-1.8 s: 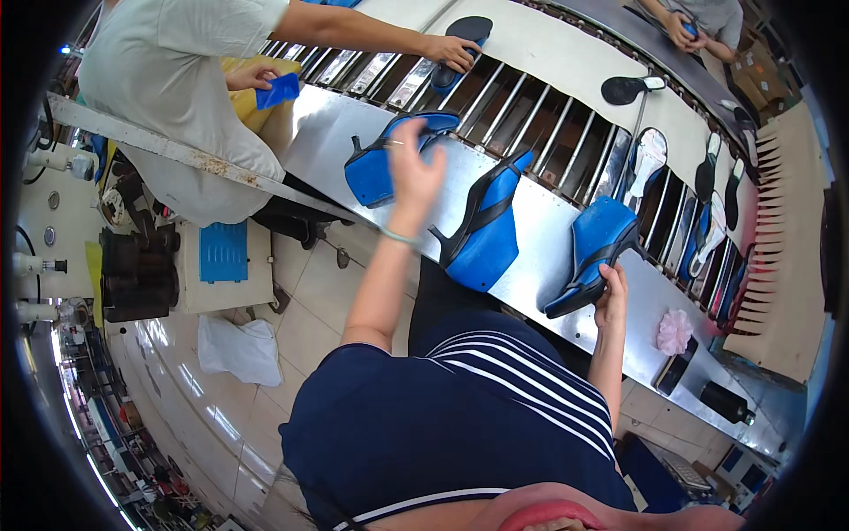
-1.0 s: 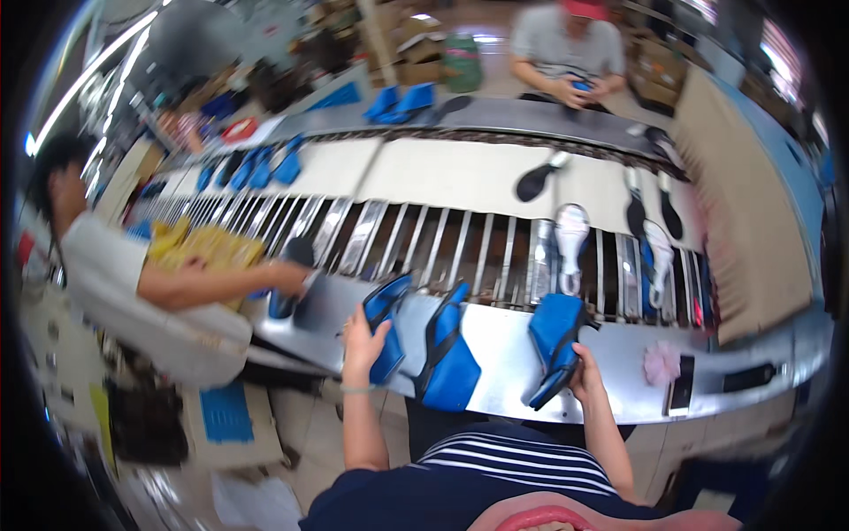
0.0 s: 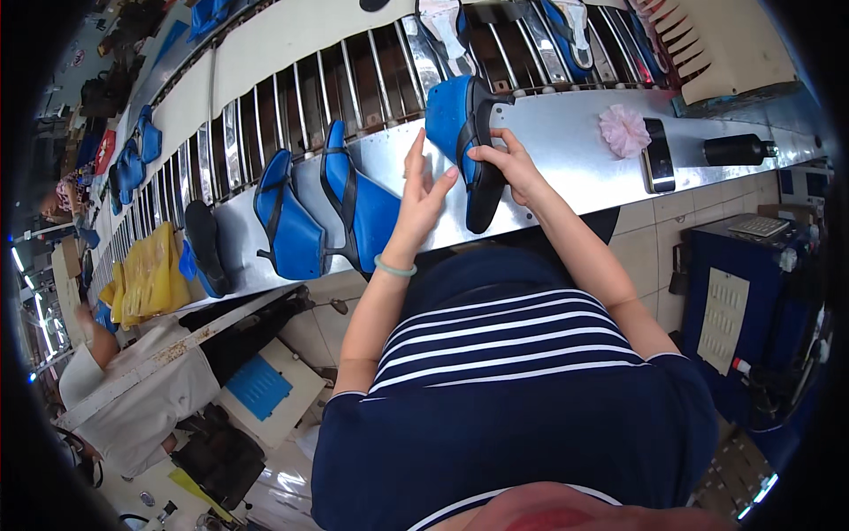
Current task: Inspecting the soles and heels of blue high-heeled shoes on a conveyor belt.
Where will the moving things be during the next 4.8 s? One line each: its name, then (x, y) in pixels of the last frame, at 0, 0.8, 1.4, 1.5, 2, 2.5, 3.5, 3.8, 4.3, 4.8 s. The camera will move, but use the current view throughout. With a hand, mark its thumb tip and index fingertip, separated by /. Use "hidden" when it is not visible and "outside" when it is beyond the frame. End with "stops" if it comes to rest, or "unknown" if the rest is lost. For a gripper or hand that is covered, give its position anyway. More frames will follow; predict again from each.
blue high-heeled shoe with black sole: (470, 143) (457, 155) (456, 154) (454, 154) (452, 156) (456, 155) (457, 153) (458, 152) (452, 151) (451, 151)
left hand: (454, 171)/(423, 131) (456, 179)/(432, 148) (454, 179)/(432, 148) (453, 176)/(432, 151) (451, 174)/(429, 148) (425, 166)/(433, 144) (463, 188)/(440, 148) stops
right hand: (471, 150)/(482, 135) (466, 164)/(471, 140) (467, 164)/(471, 139) (466, 164)/(468, 139) (465, 166)/(465, 140) (468, 163)/(469, 138) (476, 145)/(475, 134) stops

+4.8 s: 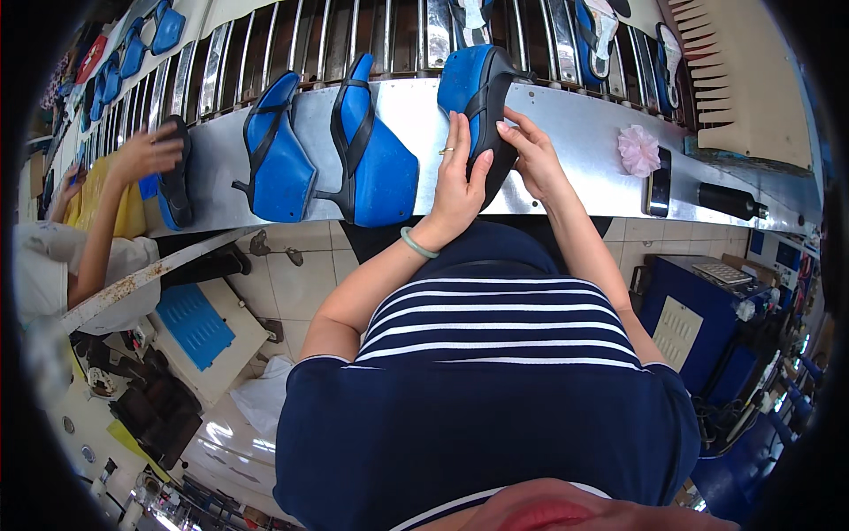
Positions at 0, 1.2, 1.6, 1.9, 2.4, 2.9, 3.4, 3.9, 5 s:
blue high-heeled shoe with black sole: (479, 118) (453, 117) (458, 117) (457, 116) (459, 114) (459, 115) stops
left hand: (490, 154)/(465, 114) (454, 139)/(446, 109) (475, 158)/(446, 113) (479, 156)/(450, 112) (483, 152)/(452, 113) (482, 150)/(454, 112) (484, 148)/(454, 110) (483, 149)/(454, 110) (485, 164)/(454, 114)
right hand: (500, 123)/(498, 110) (475, 172)/(488, 119) (482, 173)/(494, 135) (482, 169)/(497, 144) (483, 165)/(498, 143) (487, 166)/(492, 144) (487, 166)/(494, 142) (494, 167)/(503, 146) (496, 167)/(504, 138)

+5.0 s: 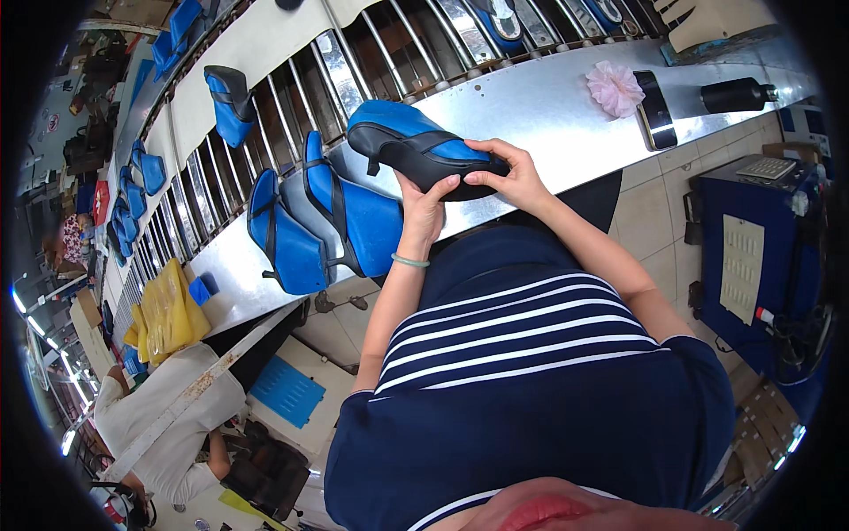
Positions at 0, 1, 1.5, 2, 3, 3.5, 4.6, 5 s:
left hand: (458, 181)/(414, 145) (456, 179)/(414, 145) (454, 170)/(412, 141) (463, 175)/(397, 133) (457, 172)/(398, 131) (453, 170)/(400, 131) (465, 171)/(408, 128) (463, 170)/(410, 128)
right hand: (468, 179)/(465, 146) (466, 178)/(465, 151) (470, 159)/(461, 134) (458, 155)/(447, 128) (454, 157)/(448, 125) (458, 157)/(451, 123) (467, 158)/(462, 122) (467, 158)/(463, 121)

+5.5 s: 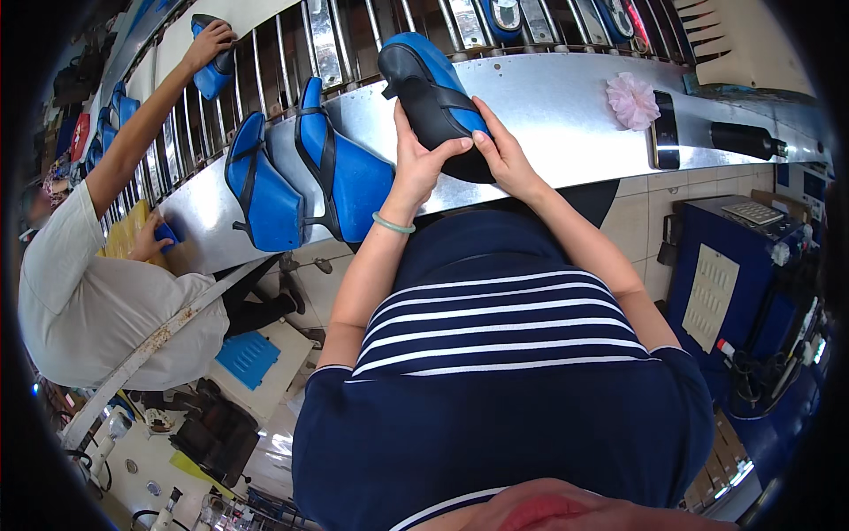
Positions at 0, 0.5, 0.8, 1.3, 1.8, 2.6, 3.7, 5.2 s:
left hand: (470, 145)/(418, 90) (469, 145)/(422, 92) (470, 146)/(420, 90) (472, 144)/(419, 92) (470, 142)/(418, 96) (465, 137)/(422, 96) (465, 140)/(418, 100) (417, 99)/(413, 95)

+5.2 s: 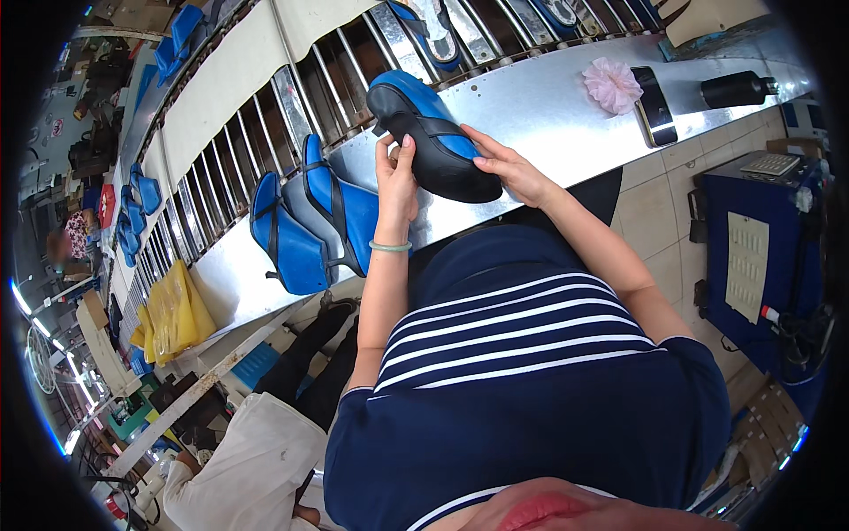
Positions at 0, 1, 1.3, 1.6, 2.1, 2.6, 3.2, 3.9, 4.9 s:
blue high-heeled shoe with black sole: (428, 137) (456, 124) (461, 121) (459, 127) (456, 138) (452, 148) (446, 157) (449, 151) (434, 169)
left hand: (406, 137)/(403, 133) (407, 132)/(420, 113) (439, 140)/(433, 105) (456, 147)/(435, 107) (475, 165)/(432, 119) (465, 156)/(393, 117) (458, 165)/(398, 117) (449, 152)/(403, 115) (363, 149)/(361, 116)
right hand: (474, 160)/(462, 128) (473, 145)/(469, 112) (495, 126)/(471, 130) (501, 124)/(472, 139) (500, 133)/(471, 148) (497, 149)/(475, 158) (490, 167)/(465, 154) (497, 155)/(474, 157) (469, 200)/(456, 143)

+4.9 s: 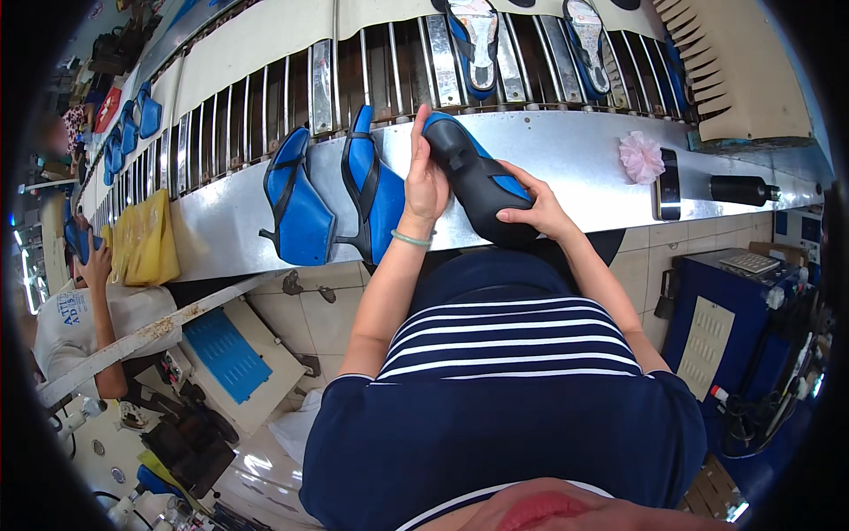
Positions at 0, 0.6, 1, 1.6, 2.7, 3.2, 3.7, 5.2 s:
blue high-heeled shoe with black sole: (478, 179) (478, 175) (473, 166) hidden (517, 161) (520, 157) (512, 161) (504, 163)

